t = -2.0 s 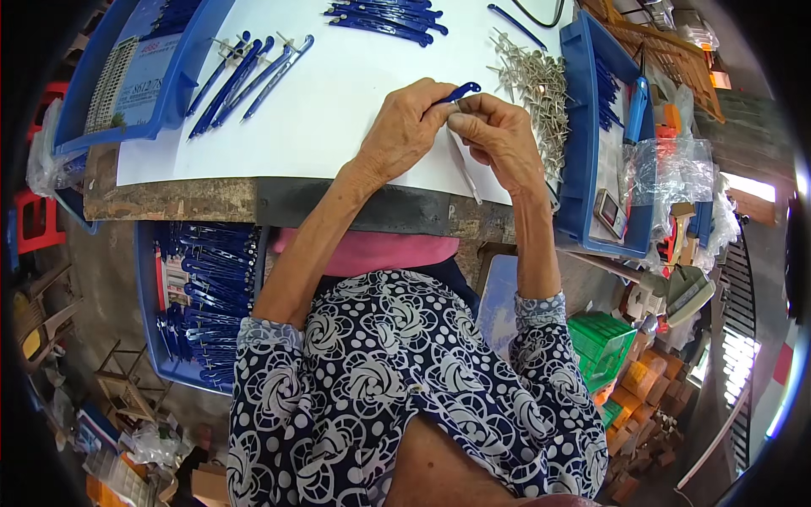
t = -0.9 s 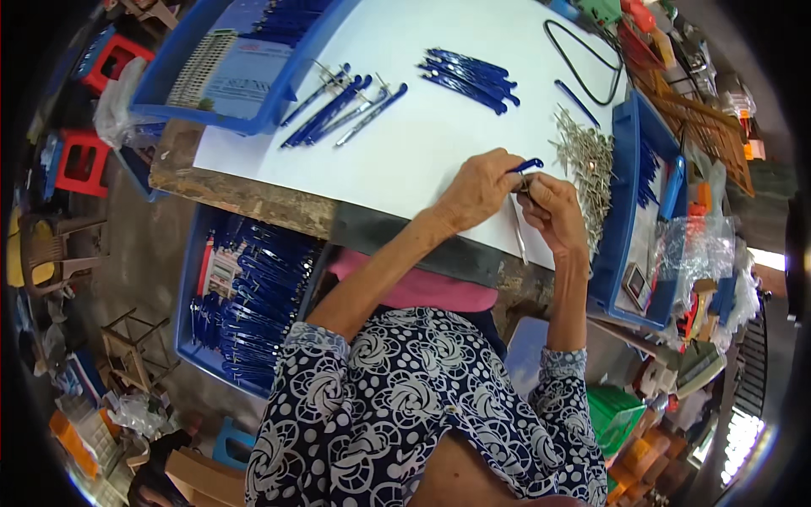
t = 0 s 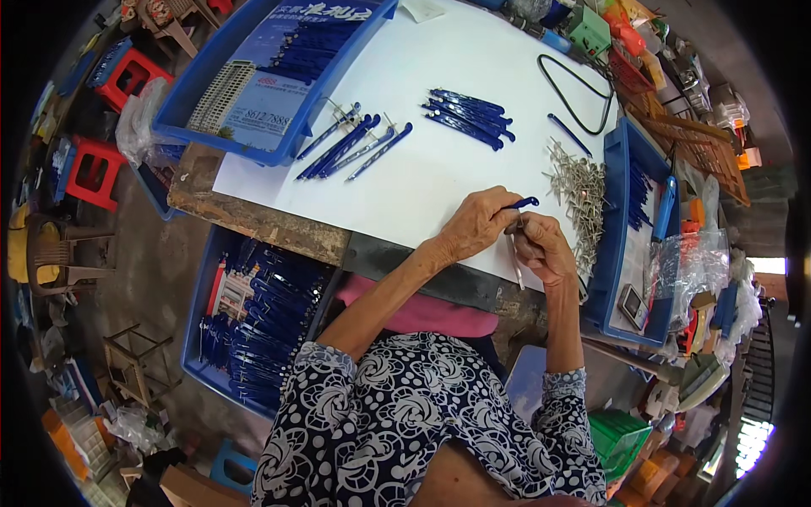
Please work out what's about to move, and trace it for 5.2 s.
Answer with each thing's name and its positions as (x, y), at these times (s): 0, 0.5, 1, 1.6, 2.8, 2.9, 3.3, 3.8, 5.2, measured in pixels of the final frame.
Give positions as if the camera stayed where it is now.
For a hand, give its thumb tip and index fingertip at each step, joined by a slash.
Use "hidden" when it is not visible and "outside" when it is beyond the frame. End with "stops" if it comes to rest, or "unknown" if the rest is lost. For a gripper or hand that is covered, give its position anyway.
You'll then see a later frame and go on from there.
blue plastic hooked arm with metal pin: (514, 205) (512, 204) (514, 202) (511, 203) (520, 215) (526, 204) (507, 222) (520, 215) (530, 208)
left hand: (513, 212)/(519, 204) (512, 211)/(517, 204) (513, 210)/(519, 201) (512, 216)/(517, 206) (527, 199)/(535, 180) (537, 195)/(537, 170) (525, 191)/(522, 162) (516, 202)/(519, 182) (528, 192)/(525, 176)
right hand: (531, 220)/(515, 234) (524, 220)/(512, 230) (517, 221)/(525, 222) (522, 219)/(517, 221) (532, 215)/(525, 219) (512, 228)/(506, 226) (515, 246)/(514, 243) (548, 215)/(546, 213) (552, 219)/(551, 214)

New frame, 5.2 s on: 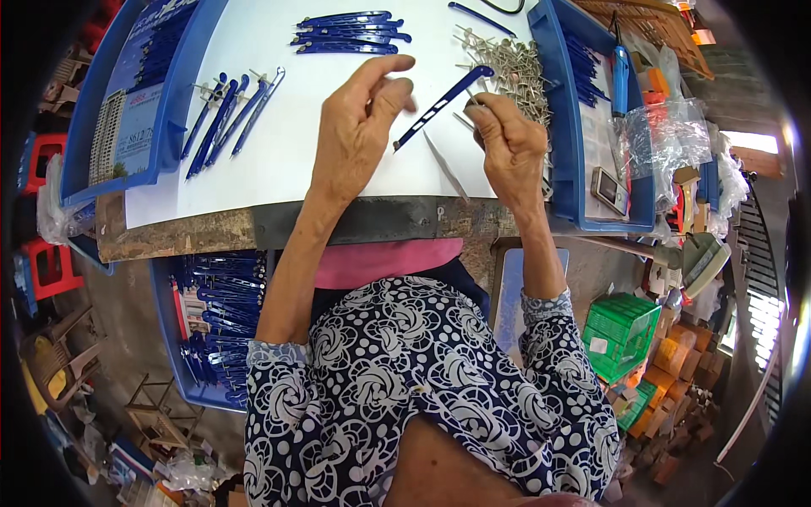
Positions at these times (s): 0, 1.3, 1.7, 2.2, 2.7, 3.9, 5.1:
blue plastic hooked arm with metal pin: (440, 105) (412, 133) (431, 104) (410, 114) (404, 118) (410, 108) (388, 115)
left hand: (417, 86)/(416, 69) (432, 92)/(453, 66) (434, 126)/(432, 68) (418, 103)/(425, 95) (415, 104)/(420, 99) (412, 108)/(423, 103) (393, 95)/(408, 94)
right hand: (471, 109)/(470, 104) (445, 115)/(434, 121) (465, 105)/(452, 109) (425, 115)/(433, 101) (444, 92)/(426, 112) (438, 111)/(422, 125) (416, 110)/(403, 119)

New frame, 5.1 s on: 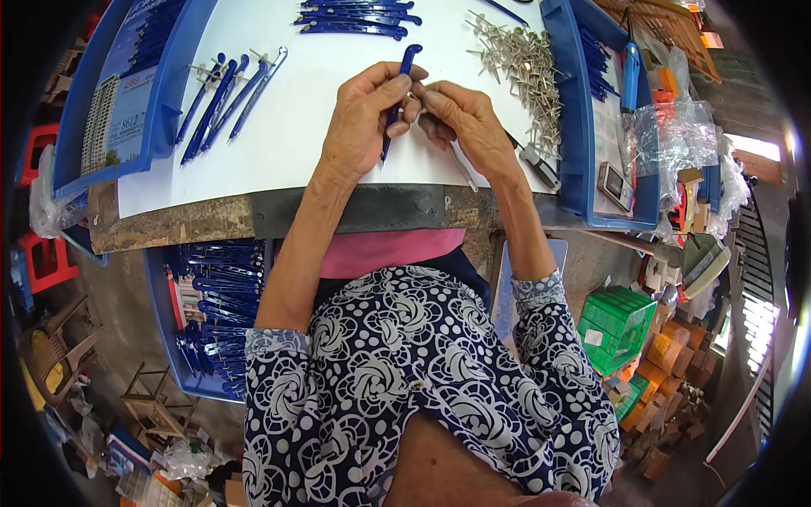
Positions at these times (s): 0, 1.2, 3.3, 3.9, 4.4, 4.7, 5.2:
blue plastic hooked arm with metal pin: (398, 98) (395, 103) (404, 109) (408, 114) (409, 117) (409, 118) (414, 128)
thin metal file: (460, 162) (450, 115) (431, 104) (447, 93) (445, 94) (440, 91) (452, 100)
left hand: (404, 77)/(420, 77) (394, 78)/(422, 79) (408, 84)/(429, 93) (408, 87)/(433, 95) (415, 88)/(436, 96) (416, 91)/(435, 97) (424, 104)/(444, 114)
right hand: (428, 93)/(412, 102) (466, 131)/(465, 125) (442, 117)/(440, 106) (461, 101)/(452, 87) (461, 101)/(455, 89) (466, 104)/(455, 94) (478, 101)/(469, 96)

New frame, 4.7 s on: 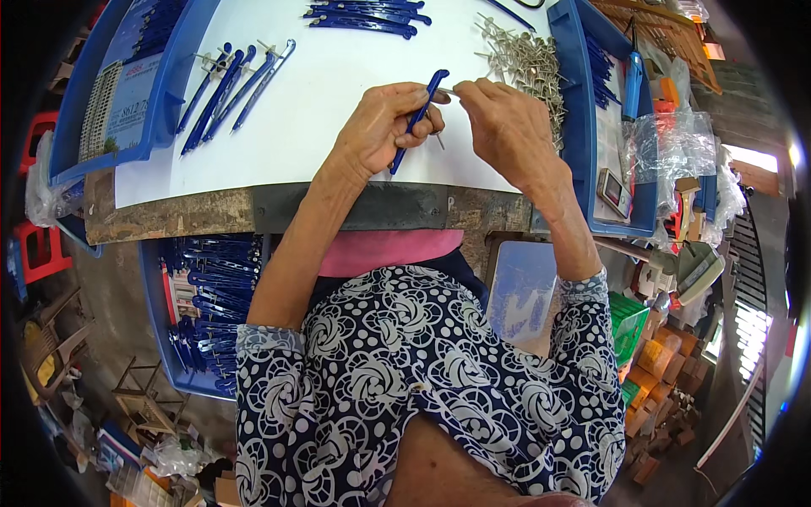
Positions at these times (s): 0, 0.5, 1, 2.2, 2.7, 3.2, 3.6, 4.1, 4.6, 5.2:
blue plastic hooked arm with metal pin: (417, 118) (421, 128) (427, 134) (412, 104) (410, 107) (410, 109) (410, 111) (412, 111) (412, 114) (418, 118)
thin metal file: (451, 93) (463, 102) (469, 112) (436, 84) (440, 89) (459, 117) (448, 120) hidden hidden hidden
left hand: (426, 91)/(443, 98) (433, 105)/(451, 115) (436, 115)/(457, 129) (422, 80)/(437, 90) (411, 79)/(430, 89) (409, 81)/(438, 87) (411, 84)/(437, 90) (416, 88)/(438, 91) (416, 87)/(438, 90) (425, 93)/(442, 98)
right hand: (474, 106)/(464, 96) (486, 104)/(478, 99) (491, 111)/(487, 104) (454, 110)/(445, 94) (463, 116)/(453, 96) (468, 129)/(468, 116) (461, 127)/(462, 115) (434, 130)/(436, 106) (456, 121)/(441, 116) (456, 115)/(443, 111)

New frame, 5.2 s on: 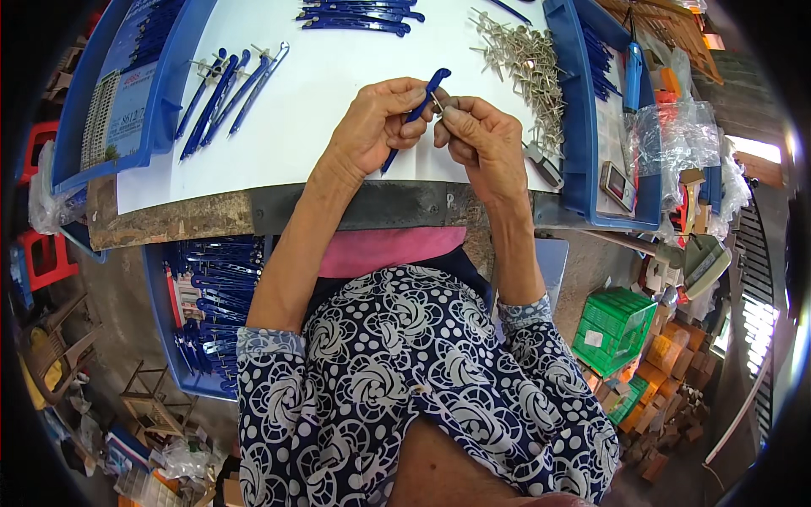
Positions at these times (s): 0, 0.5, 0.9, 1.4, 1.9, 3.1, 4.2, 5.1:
blue plastic hooked arm with metal pin: (413, 115) (416, 115) (433, 99) (438, 101) stops
left hand: (419, 90)/(437, 94) (426, 91)/(443, 95) (446, 107)/(455, 97) (448, 112)/(450, 106) (443, 111)/(446, 101) stops
right hand: (450, 110)/(438, 107) (454, 112)/(442, 108) (460, 114)/(448, 108) (451, 126)/(447, 115) (457, 121)/(447, 116) stops

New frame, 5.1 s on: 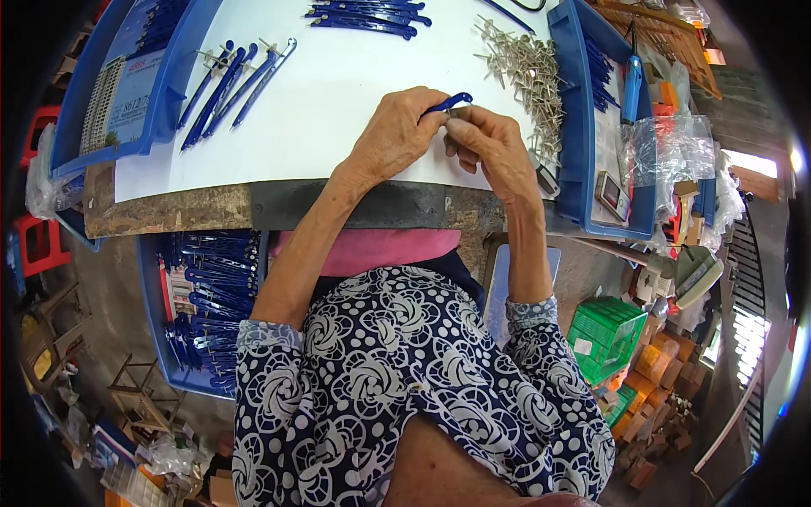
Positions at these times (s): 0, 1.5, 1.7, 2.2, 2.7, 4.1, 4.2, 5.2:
blue plastic hooked arm with metal pin: (441, 106) (442, 116) (473, 89) (470, 113) (448, 125) (481, 99) (471, 95) (463, 136)
left hand: (441, 115)/(445, 104) (447, 95)/(466, 91) (461, 85)/(479, 74) (467, 97)/(478, 77) (476, 70)/(476, 45) (492, 72)/(489, 39) (487, 69)/(481, 36) (449, 144)/(454, 140)
right hand: (449, 123)/(448, 127) (471, 119)/(471, 120) (460, 135)/(465, 131) (502, 118)/(500, 116) (465, 154)/(467, 146) (465, 140)/(469, 133) (458, 145)/(461, 136) (480, 144)/(456, 149)

